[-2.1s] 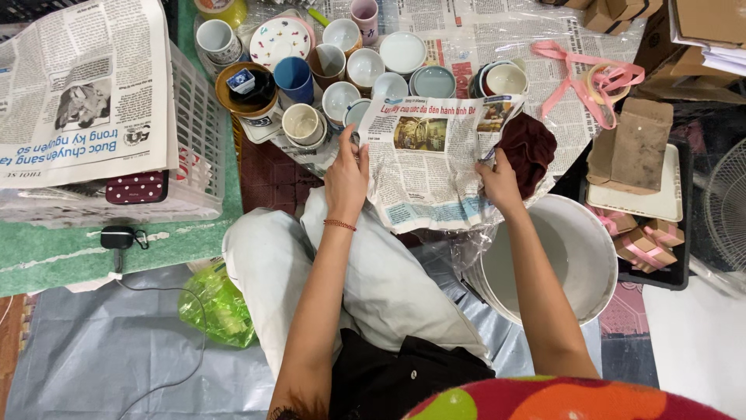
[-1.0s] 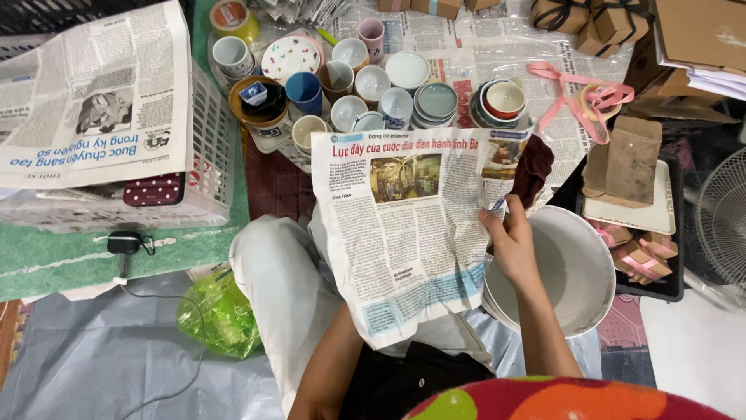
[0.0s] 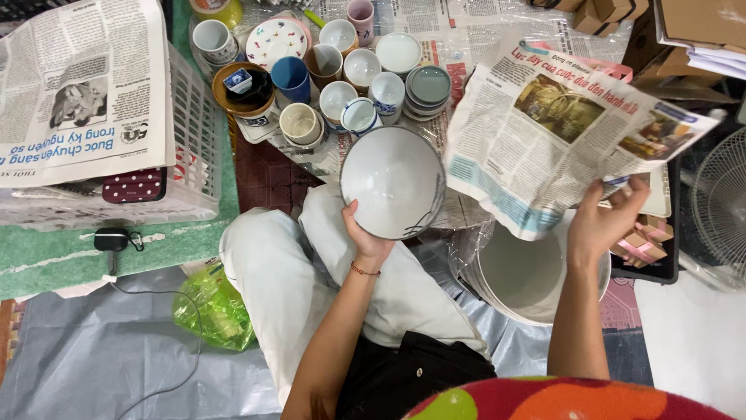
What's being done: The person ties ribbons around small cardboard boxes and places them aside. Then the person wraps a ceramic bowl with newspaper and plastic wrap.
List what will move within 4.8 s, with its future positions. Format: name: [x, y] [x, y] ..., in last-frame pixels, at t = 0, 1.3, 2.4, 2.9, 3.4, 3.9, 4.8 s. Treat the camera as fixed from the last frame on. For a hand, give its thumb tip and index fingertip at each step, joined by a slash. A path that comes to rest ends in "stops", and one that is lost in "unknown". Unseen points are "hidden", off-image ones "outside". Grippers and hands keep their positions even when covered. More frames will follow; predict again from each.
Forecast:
newspaper sheet with red headline: [559, 131] [487, 184] [433, 179] [455, 177] [450, 182] [446, 180] [457, 171]
white ceramic bowl with dark rim: [393, 183] [451, 170] [447, 170] [440, 166] [464, 178] [469, 175] [478, 170]
left hand: [352, 200]/[375, 179] [420, 186]/[428, 179] [412, 185]/[416, 193] [416, 183]/[419, 191] [427, 184]/[428, 191] [437, 171]/[430, 172] [424, 177]/[397, 153]
right hand: [598, 186]/[622, 176] [550, 177]/[550, 169] [505, 191]/[533, 167] [437, 223]/[505, 179] [526, 217]/[529, 203] [489, 224]/[495, 196] [480, 192]/[479, 186]

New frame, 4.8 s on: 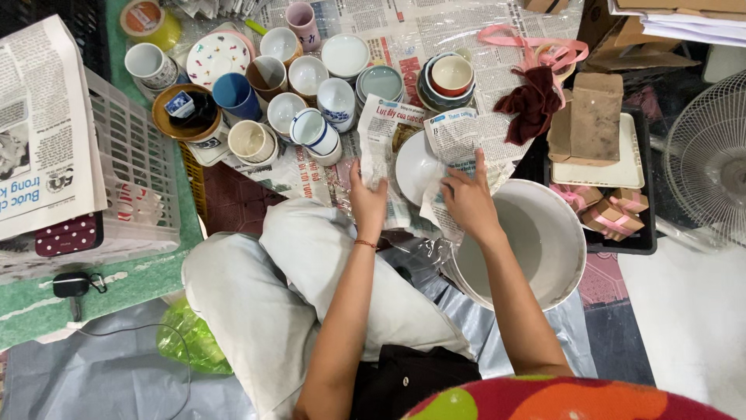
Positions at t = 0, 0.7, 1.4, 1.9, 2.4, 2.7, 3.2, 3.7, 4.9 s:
newspaper sheet with red headline: [425, 166] [435, 161] [435, 165] [438, 165] [432, 177] [432, 174] [435, 173] [436, 177] [447, 169]
left hand: [385, 178]/[356, 157] [429, 193]/[422, 166] [398, 213]/[418, 193] [409, 212]/[406, 205] [376, 185]/[370, 145] [377, 183]/[369, 156] [384, 192]/[375, 149] [379, 193]/[373, 150] [445, 198]/[442, 172]
right hand: [443, 188]/[443, 181] [444, 191]/[439, 183] [453, 209]/[436, 195] [448, 214]/[443, 191] [521, 207]/[542, 215] [524, 215]/[520, 201] [460, 180]/[486, 176] [465, 175]/[477, 188] [493, 176]/[491, 166]

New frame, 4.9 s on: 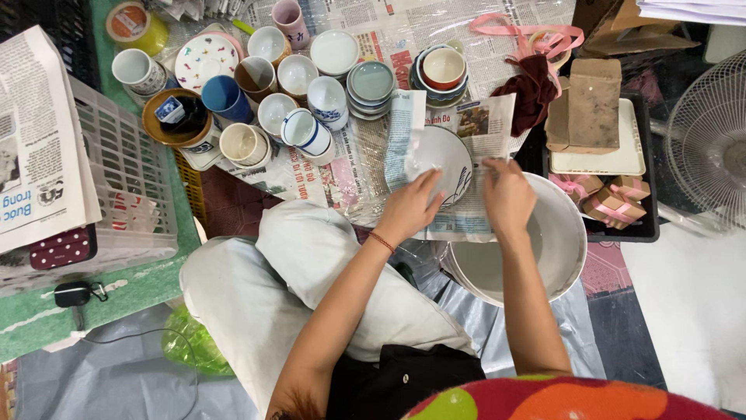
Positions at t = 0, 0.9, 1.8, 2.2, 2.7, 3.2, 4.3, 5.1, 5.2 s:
newspaper sheet with red headline: [445, 166] [431, 157] [433, 162] [430, 163] stops
clear plastic wrap sheet: [420, 243] [420, 243] [420, 243] [420, 243] [423, 236] [415, 231] [420, 225] [418, 232] [418, 232]
left hand: [442, 196]/[438, 169] [435, 214]/[431, 196] [406, 213]/[419, 187] [410, 214]/[426, 186] [419, 220]/[425, 199] [428, 223]/[427, 199] [438, 199]/[422, 198] [423, 204]/[419, 200] [424, 205]/[420, 201]
right hand: [490, 172]/[488, 162] [440, 170]/[441, 160] [457, 210]/[447, 202] [457, 225]/[429, 209] [440, 214]/[436, 200] [442, 200]/[438, 196] [449, 197]/[456, 194] [457, 206]/[452, 195] [456, 206]/[451, 196]

